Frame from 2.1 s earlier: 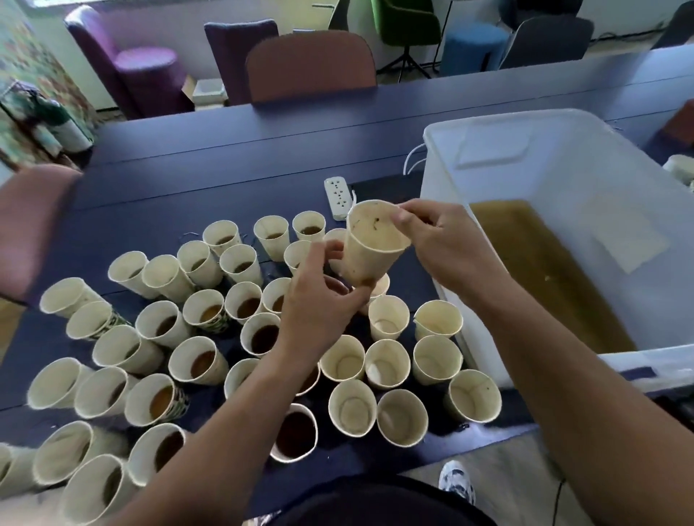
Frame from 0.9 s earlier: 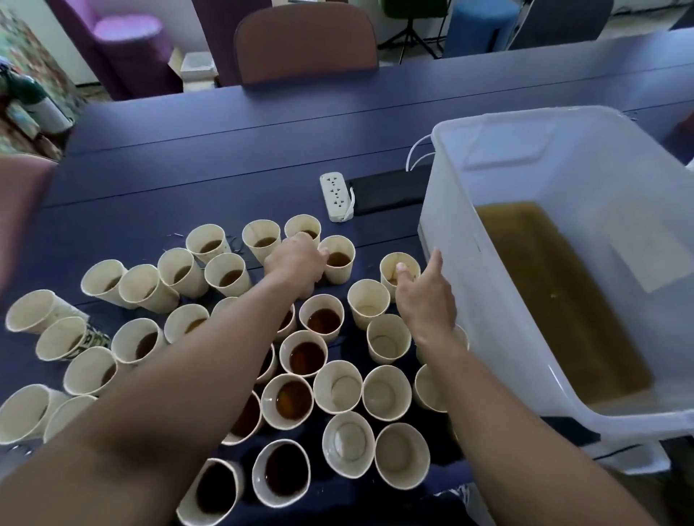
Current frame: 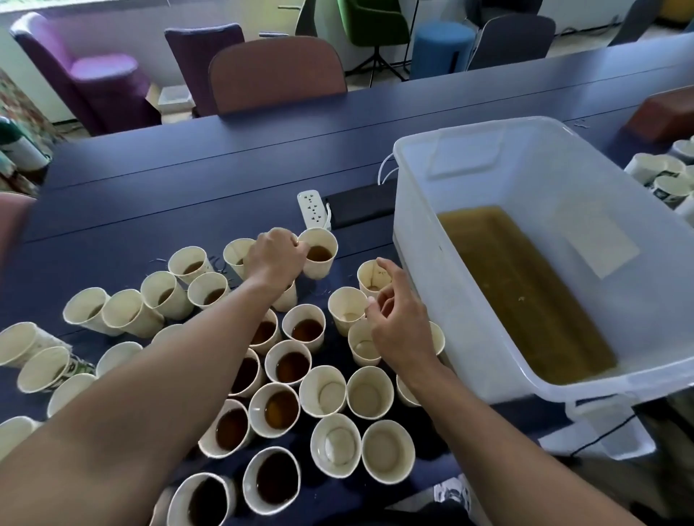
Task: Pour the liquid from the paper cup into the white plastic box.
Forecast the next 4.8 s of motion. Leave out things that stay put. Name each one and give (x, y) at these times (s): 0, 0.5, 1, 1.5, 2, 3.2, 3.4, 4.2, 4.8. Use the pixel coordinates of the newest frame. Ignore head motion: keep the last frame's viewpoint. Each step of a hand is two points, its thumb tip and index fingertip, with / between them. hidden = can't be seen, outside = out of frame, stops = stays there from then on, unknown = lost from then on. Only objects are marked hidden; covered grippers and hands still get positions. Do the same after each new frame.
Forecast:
white paper cup: (318, 252) (378, 227) (481, 226) (550, 232) (542, 241) (528, 254) (528, 254) (518, 262) (520, 262)
left hand: (299, 243)/(297, 260) (343, 198)/(338, 226) (400, 192)/(403, 233) (492, 294)/(482, 264) (516, 334)/(473, 262) stops
right hand: (368, 297)/(379, 258) (353, 251)/(400, 192) (438, 248)/(478, 183) (521, 249)/(560, 192) (516, 257)/(556, 209) (520, 270)/(538, 230) (520, 267)/(537, 228) (522, 274)/(513, 232) (528, 276)/(517, 232)

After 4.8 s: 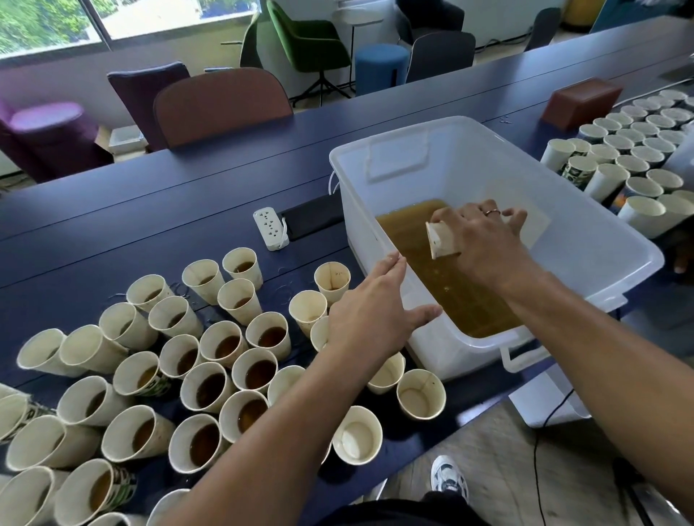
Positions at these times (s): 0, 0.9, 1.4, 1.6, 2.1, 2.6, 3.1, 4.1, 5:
white paper cup: (442, 240) (325, 229) (250, 302) (262, 272) (276, 281) (280, 288) stops
white paper cup: (268, 336) (268, 336) (268, 336) (268, 336) (268, 336) (268, 336) (266, 327) (331, 222) (432, 211)
left hand: (442, 302)/(405, 243) (345, 269)/(304, 219) (274, 338)/(231, 294) (254, 361)/(236, 326) (244, 369)/(242, 353) (261, 318)/(247, 316) (246, 318)/(241, 320) (282, 179)/(299, 235) (431, 295)/(408, 259)
right hand: (459, 253)/(441, 216) (309, 245)/(337, 192) (266, 268)/(265, 268) (277, 244)/(277, 246) (295, 270)/(297, 272) (293, 250)/(300, 228) (307, 302)/(304, 273) (303, 252)/(344, 201) (424, 236)/(446, 192)

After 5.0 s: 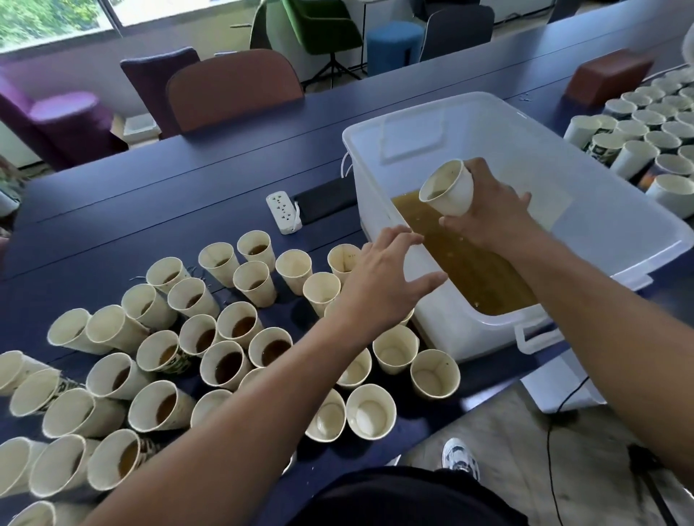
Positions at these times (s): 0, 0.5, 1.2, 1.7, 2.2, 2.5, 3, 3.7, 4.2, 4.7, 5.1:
white paper cup: (448, 189) (451, 195) (451, 203) (451, 205) (450, 205) (449, 202) (446, 200) (406, 159) (251, 280) (277, 301) (278, 313)
left hand: (446, 272)/(423, 238) (448, 274)/(421, 232) (445, 276)/(418, 234) (444, 277)/(419, 234) (445, 276)/(418, 234) (445, 276)/(418, 234) (446, 275)/(419, 233) (352, 188)/(349, 188) (226, 268)/(226, 271) (228, 316)/(228, 321) (246, 339)/(243, 344)
right hand: (439, 215)/(463, 168) (449, 219)/(468, 178) (455, 224)/(469, 189) (460, 226)/(468, 187) (467, 224)/(471, 181) (471, 221)/(468, 179) (474, 217)/(462, 175) (405, 190)/(429, 133) (253, 278)/(264, 243) (294, 278)/(296, 284) (294, 297)/(299, 295)

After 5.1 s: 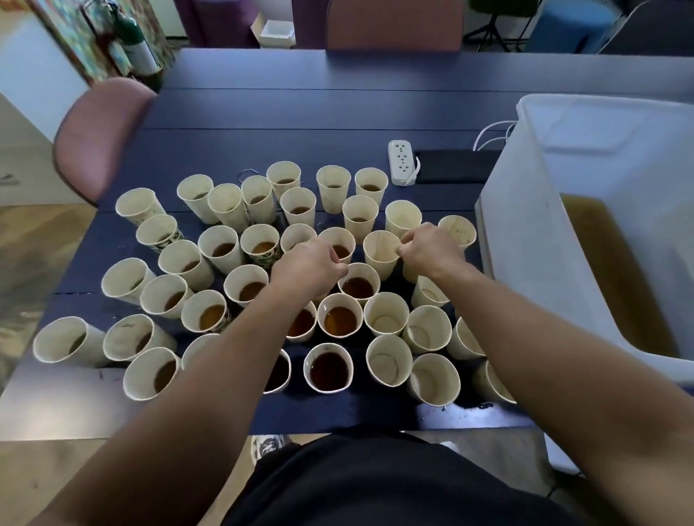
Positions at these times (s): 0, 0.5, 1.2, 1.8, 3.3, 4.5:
dotted paper cup: (359, 283) (362, 284) (370, 261) (514, 196) (634, 221) (619, 232)
left hand: (346, 263)/(339, 267) (340, 269)/(337, 270) (354, 238)/(344, 242) (483, 147)/(457, 186) (603, 281)/(581, 219) (601, 284)/(579, 222)
right hand: (399, 245)/(401, 246) (420, 239)/(418, 235) (409, 270)/(407, 250) (457, 226)/(517, 171) (614, 244)/(670, 202) (612, 253)/(646, 209)

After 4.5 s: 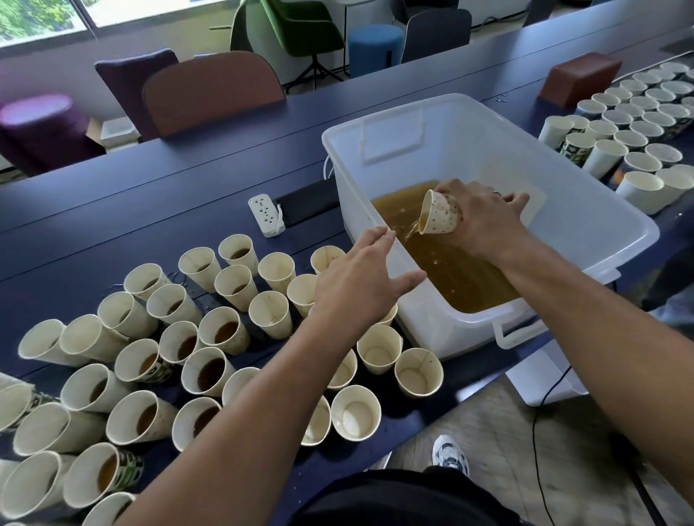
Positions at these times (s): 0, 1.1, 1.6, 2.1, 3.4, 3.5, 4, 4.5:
dotted paper cup: (438, 213) (435, 226) (433, 211) (316, 207) (255, 345) stops
dotted paper cup: (240, 383) (240, 383) (240, 383) (240, 383) (240, 383) (240, 383) (246, 398) (230, 386)
left hand: (425, 271)/(394, 224) (426, 270)/(393, 224) (424, 269)/(394, 226) (259, 222)/(263, 235) (228, 382)/(207, 394) (231, 381)/(216, 380) (219, 387)/(224, 374) (206, 371)/(202, 367)
right hand: (441, 232)/(443, 189) (449, 233)/(441, 199) (435, 227)/(444, 191) (304, 252)/(326, 183) (247, 324)/(249, 303) (248, 319)/(250, 296) (265, 321)/(261, 302) (273, 324)/(260, 308)

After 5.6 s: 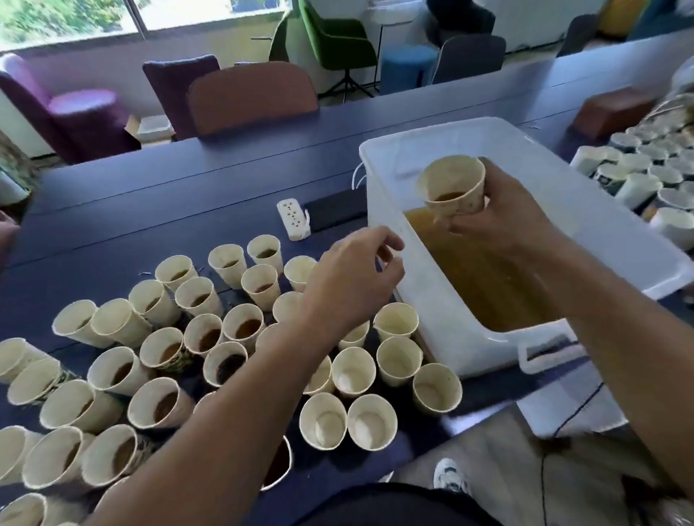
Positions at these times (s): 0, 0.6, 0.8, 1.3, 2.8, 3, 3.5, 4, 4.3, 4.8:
dotted paper cup: (453, 189) (471, 221) (474, 226) (471, 229) (466, 240) (463, 240) (463, 236) (462, 219) (430, 184) (248, 292)
left hand: (396, 254)/(403, 245) (452, 278)/(425, 235) (450, 279)/(423, 235) (451, 280)/(424, 235) (451, 281)/(425, 235) (451, 281)/(424, 234) (452, 281)/(424, 235) (449, 283)/(425, 237) (365, 257)/(366, 239) (223, 296)/(223, 285)
right hand: (435, 217)/(451, 170) (460, 248)/(485, 204) (464, 251)/(488, 207) (468, 248)/(486, 210) (471, 250)/(462, 218) (473, 248)/(459, 214) (470, 246)/(461, 212) (459, 235)/(466, 198) (422, 208)/(447, 155) (257, 323)/(265, 259)

